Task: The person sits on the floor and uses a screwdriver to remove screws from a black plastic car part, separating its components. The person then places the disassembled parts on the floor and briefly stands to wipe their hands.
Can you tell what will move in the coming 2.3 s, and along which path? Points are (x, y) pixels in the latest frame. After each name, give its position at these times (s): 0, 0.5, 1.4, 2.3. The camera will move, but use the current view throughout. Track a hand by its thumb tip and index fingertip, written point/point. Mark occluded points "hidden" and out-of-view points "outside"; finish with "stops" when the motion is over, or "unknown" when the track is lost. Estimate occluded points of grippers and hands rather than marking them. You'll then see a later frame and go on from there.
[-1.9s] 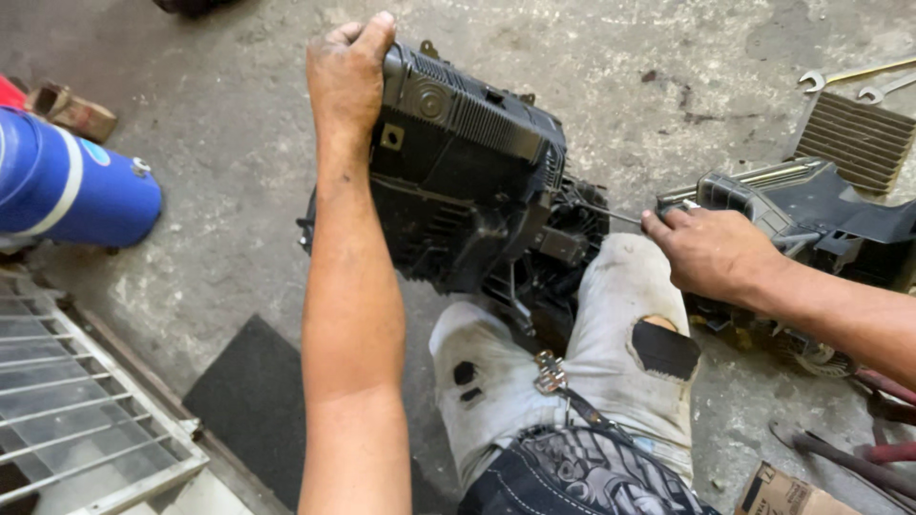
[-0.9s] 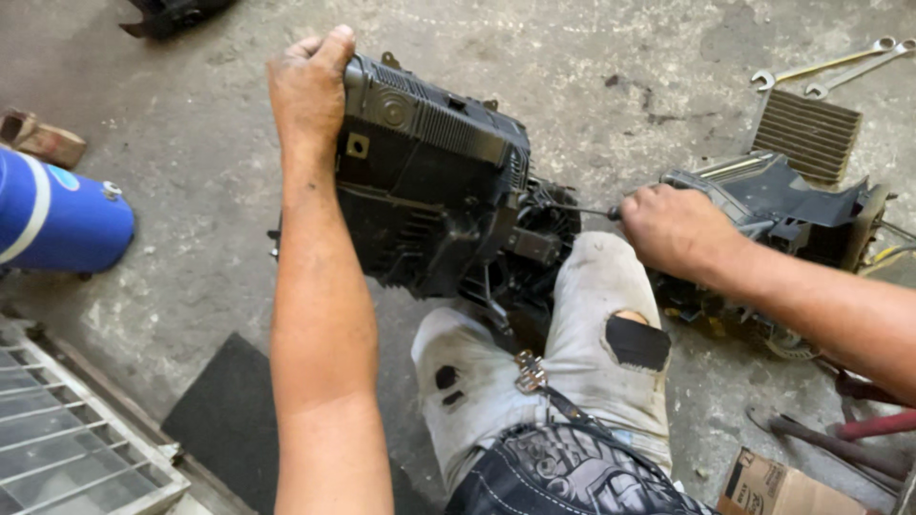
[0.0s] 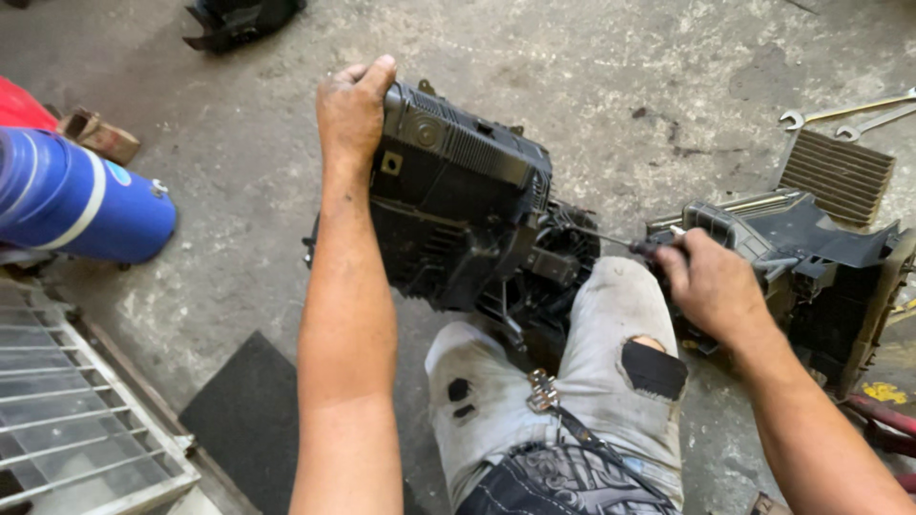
screwdriver with red and black handle: (637, 248) (635, 243) (632, 243) (558, 200)
right hand: (658, 256)/(678, 239) (654, 256)/(681, 232) (653, 251)/(663, 241) (568, 217)/(570, 215)

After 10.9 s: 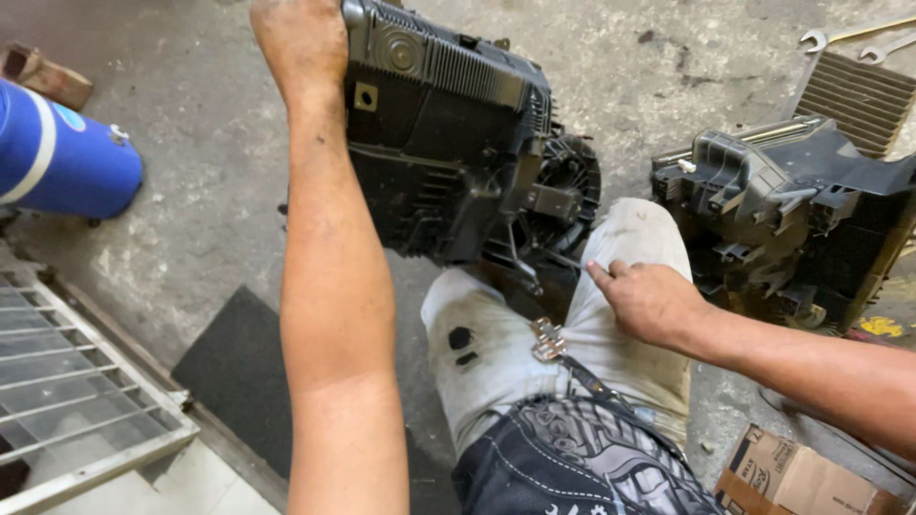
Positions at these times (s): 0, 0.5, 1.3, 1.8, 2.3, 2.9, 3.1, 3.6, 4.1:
black plastic car blower housing with round fan grille: hidden (475, 170) (468, 143) (447, 123) (438, 119) (434, 119) stops
screwdriver with red and black handle: (584, 267) (600, 265) (610, 250) (626, 210) (625, 190) (624, 181) (624, 184) (621, 182) (609, 175)
right hand: (631, 303)/(599, 260) (610, 275)/(594, 252) (613, 257)/(612, 246) (638, 204)/(650, 182) (642, 203)/(653, 178) (651, 201)/(650, 186) (650, 203)/(647, 189) (642, 200)/(643, 176) (624, 192)/(628, 157)

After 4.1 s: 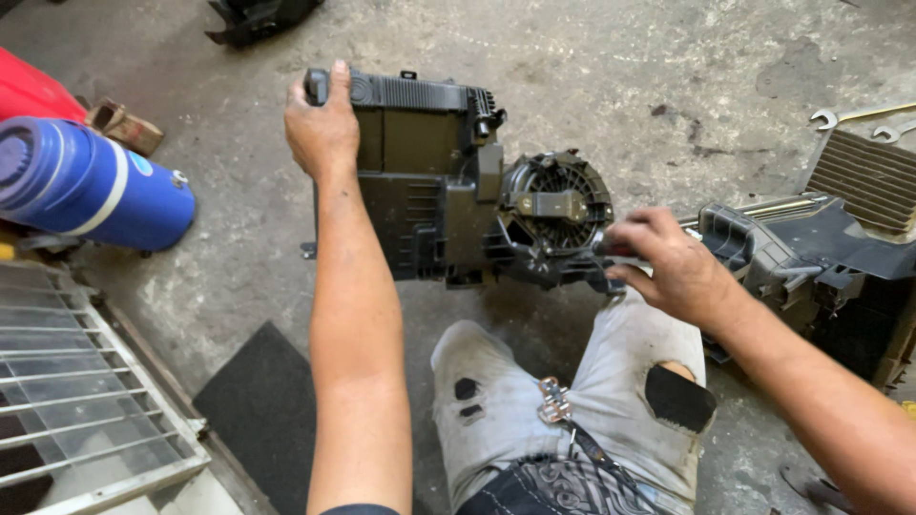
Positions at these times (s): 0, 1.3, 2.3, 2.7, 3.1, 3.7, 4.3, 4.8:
screwdriver with red and black handle: (603, 249) (618, 232) (607, 244) (598, 250) (601, 254) (600, 255) hidden hidden
right hand: (616, 265)/(621, 234) (640, 221)/(658, 212) (616, 252)/(638, 224) (616, 266)/(631, 251) (621, 275)/(598, 259) (609, 264)/(612, 253) (562, 248)/(575, 242) (546, 262)/(557, 263)

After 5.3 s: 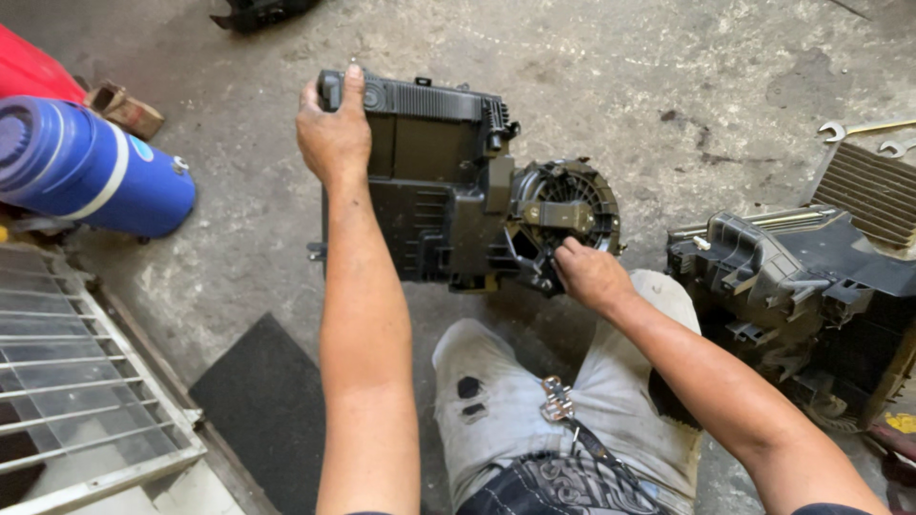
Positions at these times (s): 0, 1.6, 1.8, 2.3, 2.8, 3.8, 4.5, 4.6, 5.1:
black plastic car blower housing with round fan grille: (458, 195) (433, 198) (443, 192) stops
screwdriver with red and black handle: hidden outside (756, 277) (677, 253) (676, 249) (693, 198) (682, 213) (682, 210) (672, 197)
left hand: (356, 70)/(323, 78) (321, 69)/(305, 89) (333, 68)/(311, 77) (331, 70)/(309, 80) (329, 71)/(306, 82) (329, 66)/(299, 74) (332, 66)/(298, 75) (331, 67)/(296, 76) (330, 70)/(302, 81)
right hand: (557, 267)/(565, 261) outside (830, 295)/(821, 284) (713, 271)/(712, 261) (716, 263)/(713, 258) (706, 199)/(728, 197) (702, 217)/(698, 205) (703, 219)/(686, 200) (689, 201)/(673, 180)

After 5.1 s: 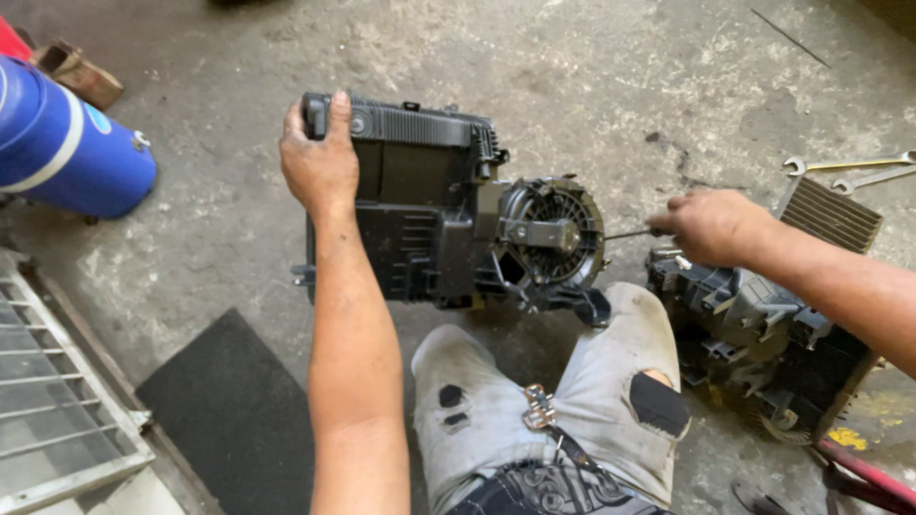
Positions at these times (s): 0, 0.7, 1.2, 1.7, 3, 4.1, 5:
screwdriver with red and black handle: (655, 230) (659, 235) (662, 233) (664, 237) (698, 232) (592, 241) (592, 245)
right hand: (672, 235)/(657, 214) (676, 224)/(692, 221) (677, 237)/(694, 209) (687, 245)/(694, 222) (703, 198)/(698, 199) (592, 238)/(607, 243) (592, 239)/(611, 241)

